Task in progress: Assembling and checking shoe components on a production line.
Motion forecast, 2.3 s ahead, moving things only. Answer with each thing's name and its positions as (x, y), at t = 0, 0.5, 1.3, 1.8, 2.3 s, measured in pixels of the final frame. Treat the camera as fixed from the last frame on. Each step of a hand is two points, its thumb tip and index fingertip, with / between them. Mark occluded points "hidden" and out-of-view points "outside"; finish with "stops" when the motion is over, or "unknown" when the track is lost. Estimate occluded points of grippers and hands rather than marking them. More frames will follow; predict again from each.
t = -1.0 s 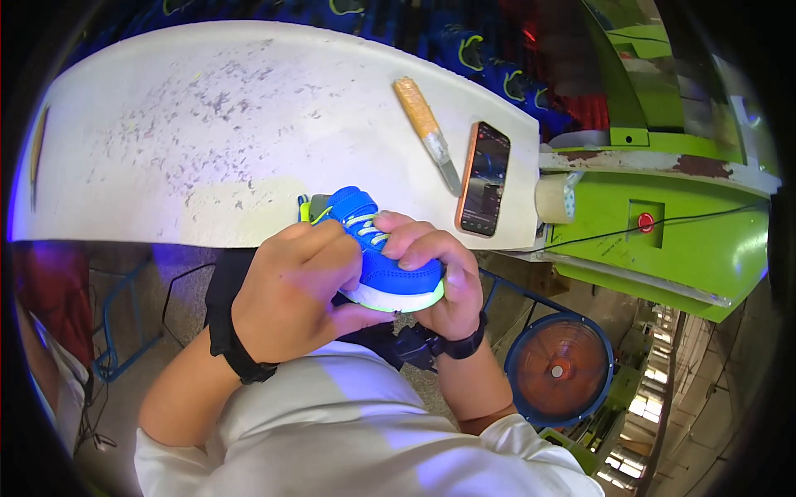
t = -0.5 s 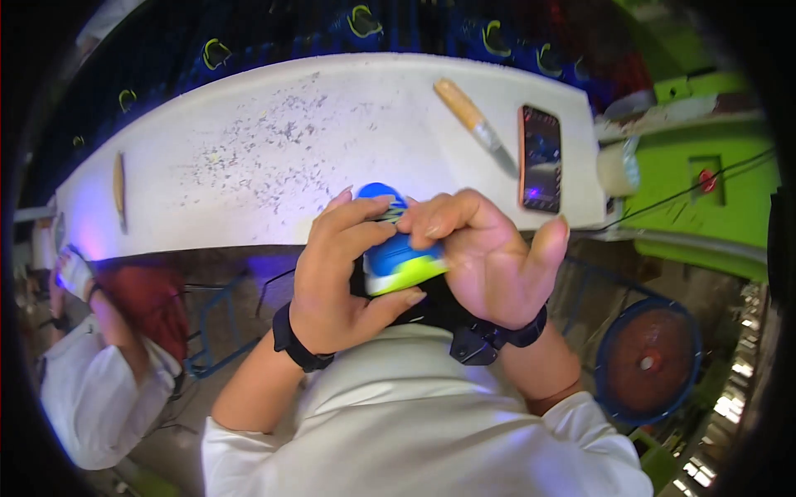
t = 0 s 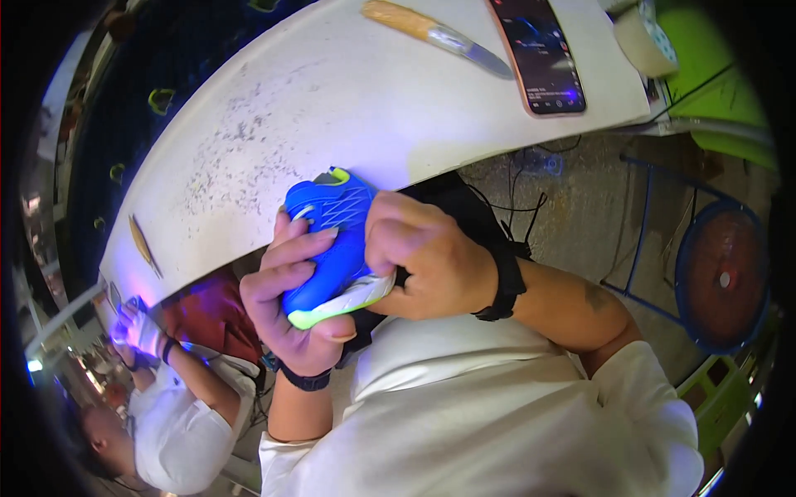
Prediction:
blue sneaker with white and neon green sole: (336, 248) (319, 238) (282, 167) (271, 186) (288, 171)
left hand: (355, 341)/(299, 270) (347, 296)/(305, 256) (343, 209)/(272, 134) (320, 208)/(285, 160) (328, 208)/(286, 172)
right hand: (363, 302)/(384, 265) (347, 259)/(360, 232) (266, 79)/(263, 120) (276, 229)/(243, 178) (286, 198)/(254, 87)

